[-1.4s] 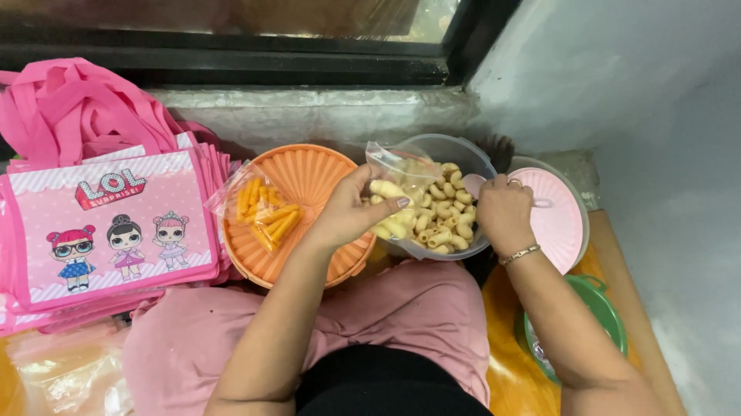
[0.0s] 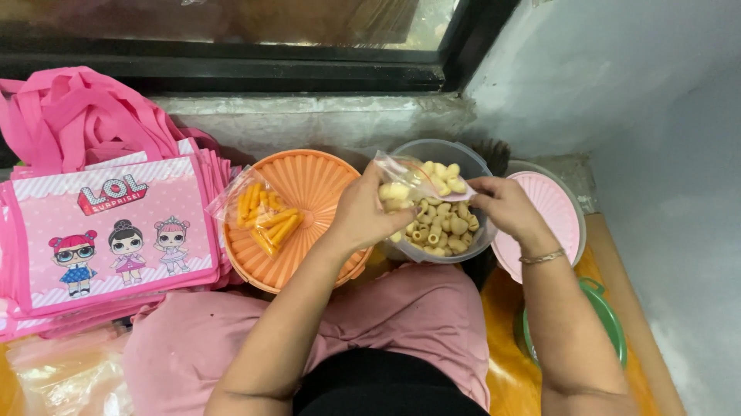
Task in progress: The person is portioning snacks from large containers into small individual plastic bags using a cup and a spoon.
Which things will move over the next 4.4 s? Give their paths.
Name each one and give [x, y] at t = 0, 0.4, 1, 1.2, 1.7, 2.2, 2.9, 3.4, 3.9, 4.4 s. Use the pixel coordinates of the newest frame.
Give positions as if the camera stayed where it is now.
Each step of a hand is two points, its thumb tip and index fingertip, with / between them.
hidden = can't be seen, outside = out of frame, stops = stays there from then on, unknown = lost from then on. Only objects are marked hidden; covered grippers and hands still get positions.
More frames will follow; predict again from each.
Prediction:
clear zip bag of macaroni snacks: [401, 192] [433, 190] [427, 200] [430, 209] [431, 205] [427, 199] [436, 200] [438, 208] [447, 201] [436, 216]
pale pink plastic spoon: [461, 192] [501, 169] [486, 174] [485, 174] [477, 167] [482, 150] [467, 176] [452, 190] [496, 163] [467, 188]
left hand: [420, 215]/[396, 179] [431, 212]/[426, 179] [454, 202]/[440, 179] [462, 206]/[445, 184] [453, 189]/[446, 176] [438, 183]/[431, 165] [440, 197]/[440, 168] [425, 207]/[419, 167] [451, 212]/[449, 184] [450, 218]/[449, 189]
right hand: [468, 198]/[463, 182] [525, 176]/[503, 163] [497, 178]/[485, 161] [499, 178]/[485, 162] [498, 170]/[480, 162] [500, 167]/[493, 148] [457, 194]/[461, 184] [452, 206]/[457, 197] [475, 182]/[477, 177] [469, 206]/[470, 191]

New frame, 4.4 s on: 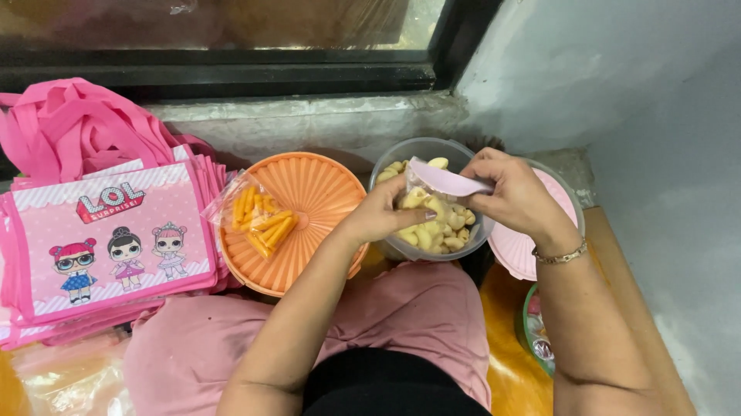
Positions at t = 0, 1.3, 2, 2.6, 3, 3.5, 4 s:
clear zip bag of macaroni snacks: [426, 213] [415, 230] [378, 209] [349, 227] [328, 220] [303, 214] [291, 214]
pale pink plastic spoon: [456, 184] [436, 193] [511, 232] [520, 232] [439, 238] [423, 253] [402, 157]
round pink ribbed lid: [530, 225] [530, 225] [532, 219] [543, 220] [467, 187] [413, 197] [416, 197]
left hand: [440, 214]/[438, 186] [432, 218]/[438, 194] [379, 193]/[376, 191] [347, 197]/[348, 199] [317, 193]/[319, 192] [285, 187]/[291, 183] [274, 190]/[278, 185]
right hand: [459, 201]/[459, 187] [445, 209]/[438, 188] [500, 249]/[514, 237] [526, 247]/[531, 241] [459, 249]/[452, 232] [440, 267]/[429, 247] [413, 167]/[425, 165]

